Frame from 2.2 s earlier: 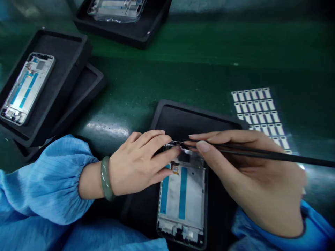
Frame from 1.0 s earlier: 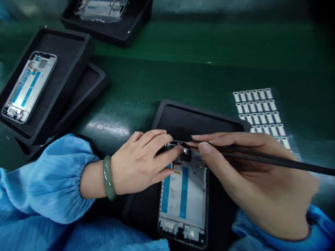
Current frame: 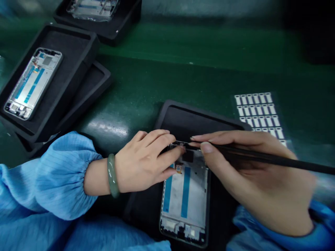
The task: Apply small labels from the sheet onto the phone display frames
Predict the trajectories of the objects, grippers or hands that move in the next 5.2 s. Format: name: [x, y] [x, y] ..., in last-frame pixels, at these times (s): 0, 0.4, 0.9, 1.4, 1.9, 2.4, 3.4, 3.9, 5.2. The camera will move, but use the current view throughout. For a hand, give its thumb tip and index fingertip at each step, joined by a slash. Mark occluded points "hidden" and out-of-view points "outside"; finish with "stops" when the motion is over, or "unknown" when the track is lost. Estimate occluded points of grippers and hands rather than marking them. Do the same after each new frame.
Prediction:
black tweezers: [262, 158] [257, 155] [255, 153] [260, 154] [255, 169] [255, 157] [259, 150] [311, 154] [238, 124]
black tray with phone display frame: [188, 179] [188, 179] [188, 179] [188, 179] [188, 179] [188, 179] [188, 179] [188, 179] [191, 194]
left hand: [179, 168]/[183, 147] [179, 169]/[181, 148] [179, 168]/[182, 148] [180, 169]/[183, 148] [181, 170]/[181, 149] [179, 168]/[181, 149] [180, 169]/[182, 148] [178, 169]/[182, 148] [184, 174]/[180, 148]
right hand: [200, 144]/[206, 138] [199, 144]/[203, 136] [197, 141]/[199, 137] [197, 142]/[203, 137] [194, 145]/[196, 141] [194, 143]/[199, 139] [197, 139]/[203, 134] [235, 133]/[249, 132] [225, 128]/[226, 119]

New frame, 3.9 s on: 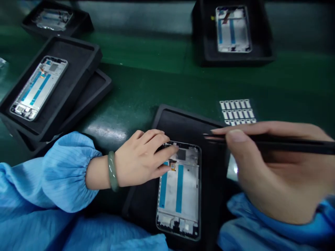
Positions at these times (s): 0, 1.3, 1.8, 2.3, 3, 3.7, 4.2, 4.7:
black tweezers: [272, 146] [223, 126] hidden hidden outside outside outside outside
black tray with phone display frame: [179, 179] [183, 185] [291, 145] hidden hidden hidden hidden hidden
black tray with phone display frame: [233, 29] [233, 29] [233, 29] [207, 27] [187, 187] [179, 176] stops
small label: hidden hidden hidden hidden hidden hidden [221, 191] [206, 179]
left hand: [172, 166]/[175, 147] [177, 169]/[173, 146] [174, 68]/[174, 51] [175, 72]/[173, 69] outside/[160, 248] outside/[261, 220] [214, 190]/[210, 194] [187, 181]/[181, 167]
right hand: [218, 132]/[228, 130] [212, 128]/[212, 121] unknown

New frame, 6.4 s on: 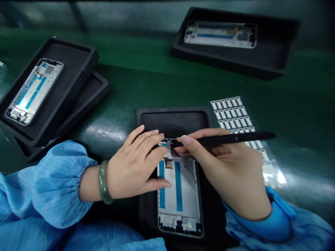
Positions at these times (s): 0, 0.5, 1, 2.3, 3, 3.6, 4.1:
black tweezers: [222, 139] [229, 143] [234, 139] [227, 140] [234, 144] [226, 149] [225, 139]
left hand: [176, 187]/[167, 151] [172, 180]/[171, 148] [174, 184]/[171, 148] [174, 184]/[172, 144] stops
right hand: [182, 135]/[186, 139] [184, 137]/[191, 138] [184, 134]/[188, 130] [178, 136]/[181, 132] [182, 136]/[186, 132] [178, 137]/[179, 135] [178, 134]/[183, 132]

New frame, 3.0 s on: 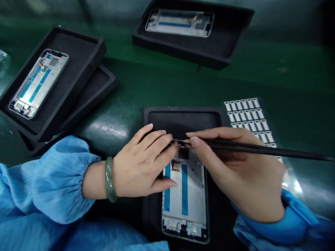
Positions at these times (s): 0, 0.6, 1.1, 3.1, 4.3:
black tweezers: [254, 149] [244, 155] [243, 144] hidden hidden
black tray with phone display frame: [184, 179] [184, 179] [184, 179] outside hidden
black tray with phone display frame: hidden outside outside outside [173, 174]
left hand: [182, 187]/[178, 146] [182, 186]/[178, 145] [179, 185]/[178, 145] [172, 148]/[181, 130] [168, 135]/[172, 109]
right hand: [192, 137]/[196, 134] [188, 139]/[190, 137] [189, 135]/[194, 133] outside unknown

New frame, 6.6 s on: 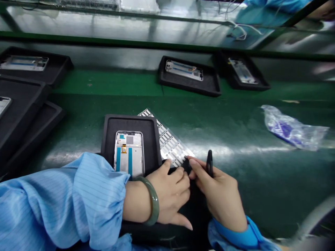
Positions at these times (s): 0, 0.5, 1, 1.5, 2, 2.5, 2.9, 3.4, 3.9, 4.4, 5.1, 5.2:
black tweezers: hidden [205, 170] [204, 171] [208, 172] [209, 176] [206, 180] [212, 180] [236, 161] [221, 153] [237, 174] [205, 176] [203, 160]
small label: hidden hidden hidden hidden hidden hidden hidden hidden [185, 163] [184, 167] [151, 165] [150, 159]
left hand: [195, 230]/[189, 185] [195, 233]/[188, 185] [196, 236]/[189, 185] [195, 234]/[190, 184] [195, 234]/[190, 187] [194, 230]/[190, 192] [194, 231]/[190, 193] [202, 231]/[191, 189] [199, 223]/[192, 183] [185, 173]/[181, 171] [145, 169]/[146, 172] [139, 164]/[138, 159]

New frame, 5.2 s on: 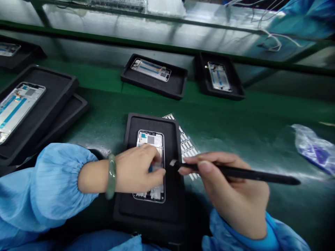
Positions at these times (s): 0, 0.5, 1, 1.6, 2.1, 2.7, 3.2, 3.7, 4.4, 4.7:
black tweezers: [238, 173] [176, 136] [177, 138] [176, 138] [182, 134] [175, 133] [176, 134] [177, 135] [177, 138] [177, 138]
small label: [173, 163] [146, 137] [145, 142] stops
left hand: [159, 166]/[157, 161] [143, 165]/[140, 148] [142, 161]/[141, 148] [142, 161]/[145, 143] [144, 163]/[145, 143] stops
right hand: [197, 161]/[194, 157] [160, 131]/[164, 133] [155, 135]/[161, 136] [153, 135]/[159, 137] [158, 130]/[162, 129] [152, 131]/[154, 131] [150, 131]/[155, 132] [150, 133]/[155, 132] [151, 135]/[153, 134] [151, 136]/[151, 133]

